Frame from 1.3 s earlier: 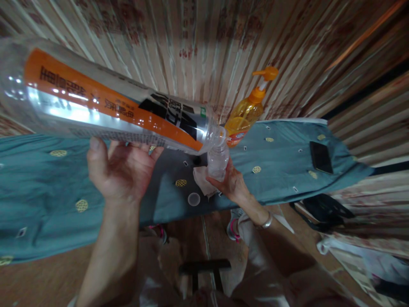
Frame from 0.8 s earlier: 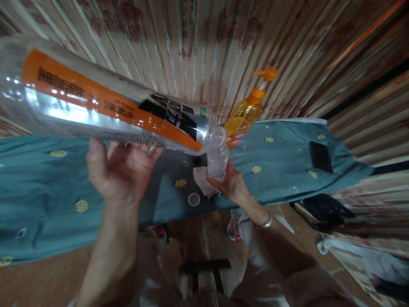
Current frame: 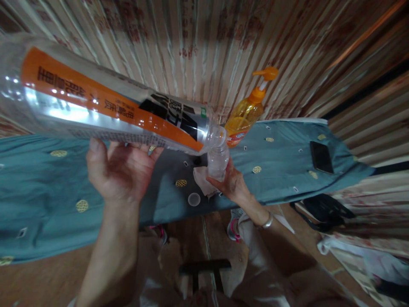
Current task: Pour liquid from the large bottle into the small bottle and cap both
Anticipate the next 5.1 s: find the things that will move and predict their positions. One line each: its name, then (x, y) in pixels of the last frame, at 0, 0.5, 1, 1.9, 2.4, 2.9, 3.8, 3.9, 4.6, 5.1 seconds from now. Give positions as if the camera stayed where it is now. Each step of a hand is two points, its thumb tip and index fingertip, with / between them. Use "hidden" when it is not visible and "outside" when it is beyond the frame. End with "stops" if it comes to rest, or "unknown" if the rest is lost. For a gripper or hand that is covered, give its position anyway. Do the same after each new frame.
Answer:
left hand: (113, 140)/(122, 134) (105, 141)/(116, 139) (101, 136)/(118, 130) (109, 141)/(121, 138) (103, 138)/(123, 133) (105, 140)/(119, 136) (100, 137)/(122, 136) (99, 136)/(124, 134) (108, 140)/(122, 141) (104, 139)/(123, 137)

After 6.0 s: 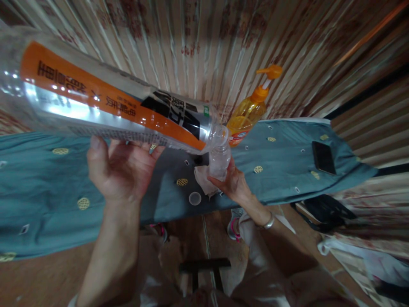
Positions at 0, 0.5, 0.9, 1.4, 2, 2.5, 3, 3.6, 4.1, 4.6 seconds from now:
left hand: (109, 137)/(124, 136) (113, 141)/(120, 138) (110, 140)/(115, 143) (109, 139)/(122, 136) (99, 135)/(122, 135) (99, 132)/(122, 135) (104, 133)/(126, 136) (109, 136)/(122, 137) (100, 132)/(123, 123) (89, 127)/(118, 115)

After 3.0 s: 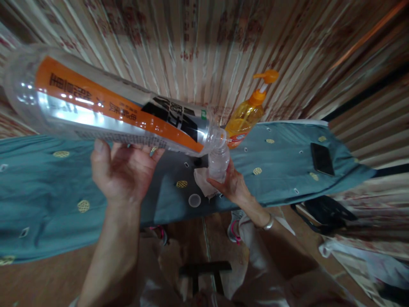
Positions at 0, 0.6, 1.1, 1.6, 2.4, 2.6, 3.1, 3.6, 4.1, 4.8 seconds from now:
large clear bottle with orange and silver label: (123, 109) (122, 107) (120, 105) (118, 102) (115, 98) (115, 97) (114, 95) (119, 92) (125, 90) (124, 87)
left hand: (107, 137)/(127, 139) (112, 140)/(124, 140) (104, 136)/(125, 127) (93, 132)/(121, 120) (95, 130)/(113, 110) (92, 131)/(114, 107) (91, 131)/(111, 113) unknown

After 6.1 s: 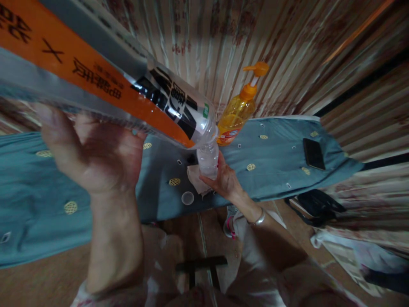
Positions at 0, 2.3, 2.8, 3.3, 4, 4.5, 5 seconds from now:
large clear bottle with orange and silver label: (102, 72) (109, 49) (109, 52) (109, 54) (134, 139) (163, 146) (151, 145)

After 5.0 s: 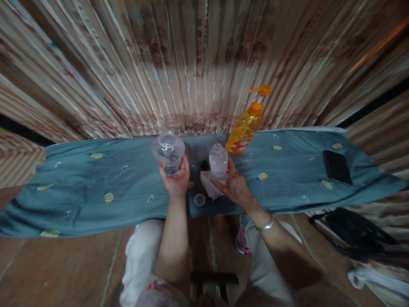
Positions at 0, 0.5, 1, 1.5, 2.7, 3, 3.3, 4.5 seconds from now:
large clear bottle with orange and silver label: (172, 150) (164, 150) stops
small clear bottle with pink label: (219, 164) (219, 164) (219, 163) (217, 164) (198, 155) (198, 157) (210, 159) (223, 166)
white tissue: (210, 185) (210, 185) (210, 185) (210, 185) (215, 181) (228, 172) (244, 157) (222, 151)
right hand: (209, 180)/(224, 154) (209, 179)/(223, 155) (208, 178)/(222, 155) (230, 167)/(222, 156) (222, 177)/(223, 172) (234, 163)/(239, 165) (249, 151)/(249, 152) (215, 159)/(214, 165)

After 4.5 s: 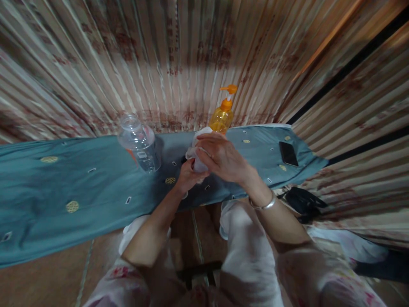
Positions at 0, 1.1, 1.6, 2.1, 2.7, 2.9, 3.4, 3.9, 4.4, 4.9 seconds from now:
small clear bottle with pink label: (202, 160) (204, 159) (203, 166) (200, 161) (195, 154) (191, 152) (191, 151) (204, 157) stops
white tissue: (200, 143) (208, 144) (195, 158) (206, 143) (206, 157) (205, 164) (203, 174) (217, 143) (214, 145) (217, 146)
left hand: (206, 161)/(203, 158) (213, 172)/(205, 161) (210, 164)/(206, 159) unknown
right hand: (194, 150)/(194, 157) (211, 126)/(213, 143) (192, 149)/(196, 154) (202, 169)/(194, 155) (204, 152)/(197, 154) (205, 155)/(198, 160) (206, 164)/(198, 167) (220, 145)/(209, 152) (219, 143)/(212, 150) (217, 142)/(209, 149)

